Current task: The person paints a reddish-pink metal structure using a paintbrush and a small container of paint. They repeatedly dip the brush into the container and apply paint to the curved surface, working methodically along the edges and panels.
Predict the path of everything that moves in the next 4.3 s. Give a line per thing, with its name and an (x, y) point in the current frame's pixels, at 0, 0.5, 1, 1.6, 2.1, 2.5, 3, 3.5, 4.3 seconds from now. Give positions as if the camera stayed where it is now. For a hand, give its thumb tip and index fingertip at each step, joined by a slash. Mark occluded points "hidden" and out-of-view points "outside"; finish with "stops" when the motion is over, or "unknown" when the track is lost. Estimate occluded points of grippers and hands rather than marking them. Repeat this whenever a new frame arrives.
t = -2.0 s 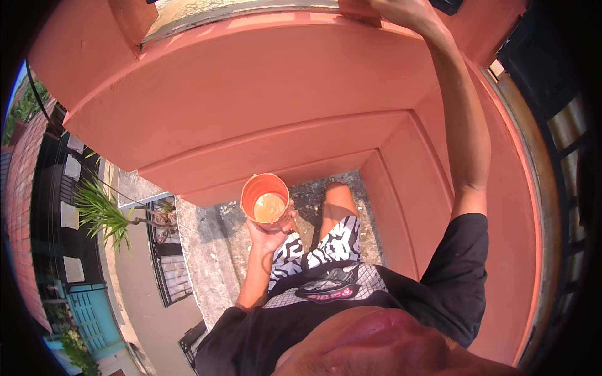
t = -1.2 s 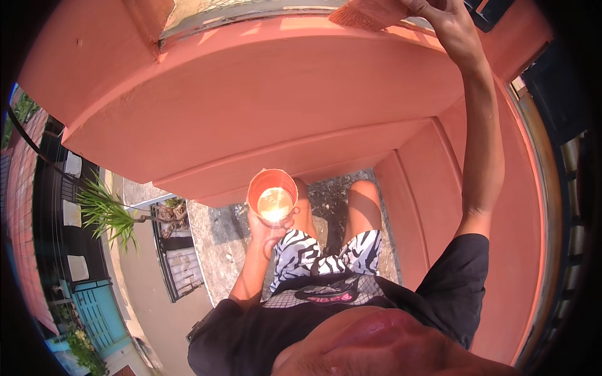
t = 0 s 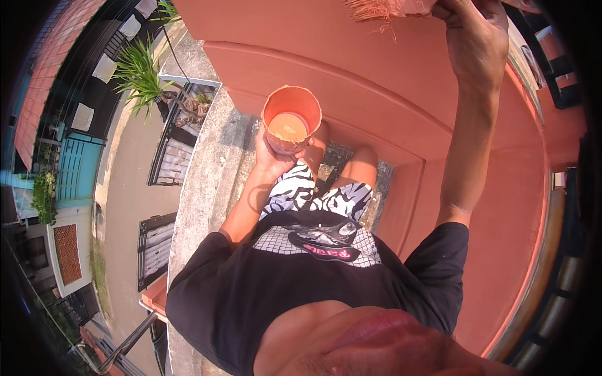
small paint container: (291, 119) (293, 114) (287, 123) (294, 114) (293, 112) (292, 109) (285, 104) (259, 94) (238, 92)
paintbrush: (414, 6) (315, 85) (293, 109) (305, 107) (317, 86) (318, 87) (315, 94) (370, 11) hidden
left hand: (264, 113)/(297, 112) (260, 104)/(295, 99) (259, 110)/(292, 107) (269, 103)/(306, 100) (257, 105)/(293, 98) (252, 106)/(288, 98) (251, 102)/(288, 96) (235, 97)/(268, 88) (215, 96)/(254, 86)
right hand: outside (295, 96)/(300, 81) (292, 120)/(289, 109) (314, 116)/(302, 104) (319, 78)/(324, 78) (330, 69)/(333, 68) (310, 97)/(314, 94) (405, 6)/(398, 5) unknown

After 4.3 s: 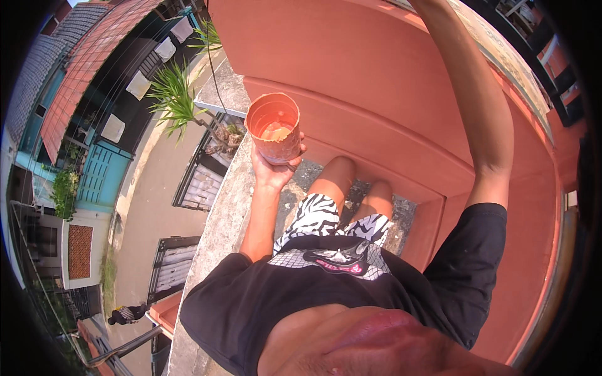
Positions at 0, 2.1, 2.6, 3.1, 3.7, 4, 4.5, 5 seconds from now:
small paint container: (275, 128) (272, 136) (272, 135) (270, 136) (278, 135) (281, 135) (273, 139) (253, 145)
paintbrush: hidden (394, 1) (419, 11) outside (516, 72) (542, 94) (447, 34) outside
left hand: (253, 130)/(289, 124) (256, 139)/(286, 132) (255, 138)/(286, 131) (251, 139)/(281, 131) (262, 136)/(292, 131) (269, 136)/(295, 130) (260, 140)/(287, 133) (238, 147)/(266, 136)
right hand: outside outside outside outside (522, 74)/(531, 70) (557, 78)/(561, 80) outside outside

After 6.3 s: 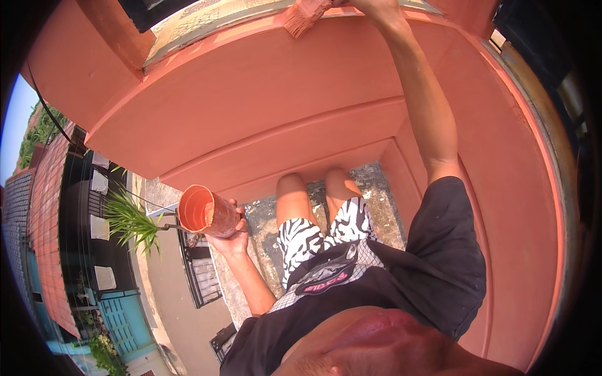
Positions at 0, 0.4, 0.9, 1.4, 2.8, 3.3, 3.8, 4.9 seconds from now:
small paint container: (207, 211) (219, 200) (225, 205) (213, 238) (215, 187) (239, 166) (234, 173) (238, 175)
paintbrush: (312, 9) (440, 16) (339, 20) (202, 87) (322, 63) (410, 58) (379, 56) (374, 51)
left hand: (202, 218)/(213, 200) (208, 206)/(228, 187) (211, 220)/(228, 198) (203, 260)/(212, 234) (207, 198)/(227, 176) (232, 174)/(255, 159) (227, 180)/(246, 163) (228, 181)/(248, 163)
right hand: outside outside/(458, 5) (326, 19)/(332, 19) (208, 81)/(221, 74) (356, 61)/(349, 62) (423, 71)/(429, 70) (382, 62)/(392, 55) (373, 53)/(379, 49)

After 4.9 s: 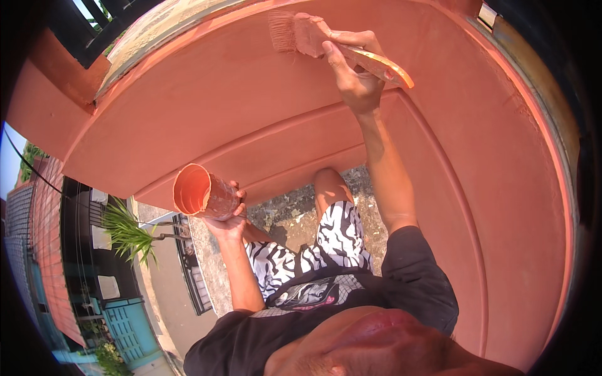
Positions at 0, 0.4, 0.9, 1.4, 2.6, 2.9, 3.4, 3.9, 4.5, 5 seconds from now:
small paint container: (204, 193) (206, 192) (201, 193) (213, 187) (216, 193) (219, 190) (216, 196) (217, 195) (217, 196) (225, 191)
paintbrush: (325, 42) (420, 40) (198, 96) (446, 41) (442, 46) (413, 87) (432, 78) (402, 117) (387, 122) (376, 118)
left hand: (195, 199)/(214, 179) (198, 199)/(214, 179) (196, 201)/(209, 181) (211, 189)/(227, 174) (213, 195)/(228, 180) (215, 193)/(233, 178) (211, 199)/(232, 181) (210, 199)/(233, 180) (209, 198)/(232, 181) (220, 192)/(240, 180)
right hand: (325, 45)/(330, 39) (409, 35)/(413, 36) (204, 106)/(198, 101) (440, 38)/(445, 36) (435, 35)/(436, 33) (407, 86)/(410, 87) (421, 68)/(425, 68) (398, 117)/(401, 117) (383, 119)/(385, 117) (375, 124)/(376, 121)

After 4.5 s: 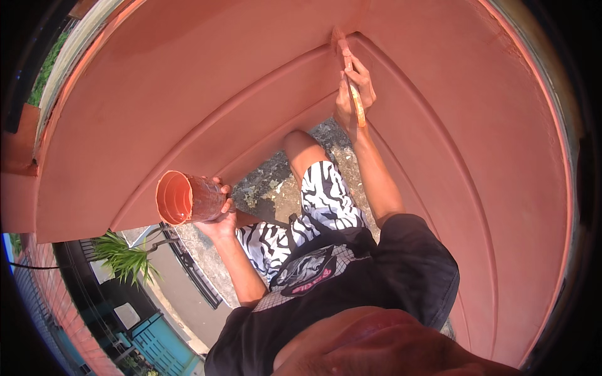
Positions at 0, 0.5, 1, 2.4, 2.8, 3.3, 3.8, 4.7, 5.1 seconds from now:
small paint container: (189, 197) (196, 191) (198, 193) (241, 186) (243, 184) (242, 178) (231, 167) (238, 162) (243, 157)
paintbrush: (349, 73) (336, 72) (295, 97) (227, 180) (226, 181) (227, 180) (224, 169) (237, 141) (267, 112)
left hand: (182, 202)/(200, 177) (190, 193)/(206, 173) (193, 197)/(210, 175) (213, 193)/(231, 174) (213, 191)/(232, 173) (213, 188)/(236, 167) (206, 181)/(229, 159) (207, 179)/(228, 159) (213, 175)/(234, 155)
right hand: (344, 71)/(347, 68) (336, 78)/(337, 75) (293, 104)/(292, 101) (228, 193)/(223, 182) (234, 190)/(220, 183) (229, 181)/(220, 181) (224, 173)/(219, 170) (233, 132)/(234, 128) (281, 99)/(282, 96)

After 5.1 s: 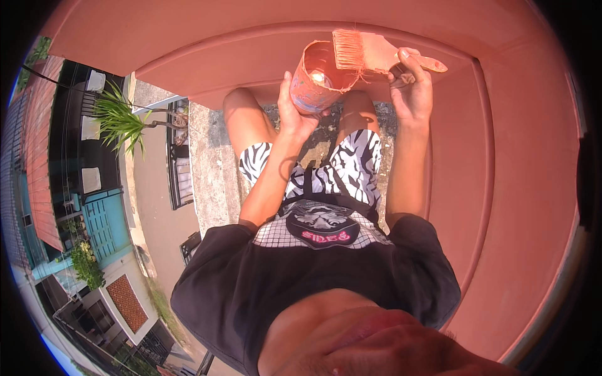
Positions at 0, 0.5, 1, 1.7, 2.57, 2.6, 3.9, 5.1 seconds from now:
small paint container: (321, 77) (338, 73) (304, 70) (295, 71) (302, 71) (301, 72) (284, 66) (266, 65)
paintbrush: (381, 54) (410, 67) (476, 24) (492, 55) (507, 77) (504, 72) (450, 48) (444, 64)
left hand: (281, 74)/(311, 70) (304, 64)/(334, 66) (278, 67)/(312, 64) (273, 70)/(307, 65) (281, 68)/(315, 69) (281, 69)/(314, 70) (268, 66)/(301, 65) (251, 68)/(282, 62)
right hand: (403, 54)/(402, 51) (427, 71)/(428, 69) (476, 29)/(489, 28) (491, 44)/(504, 45) (505, 61)/(516, 65) (503, 59)/(514, 62) (443, 47)/(455, 42) (438, 53)/(449, 54)

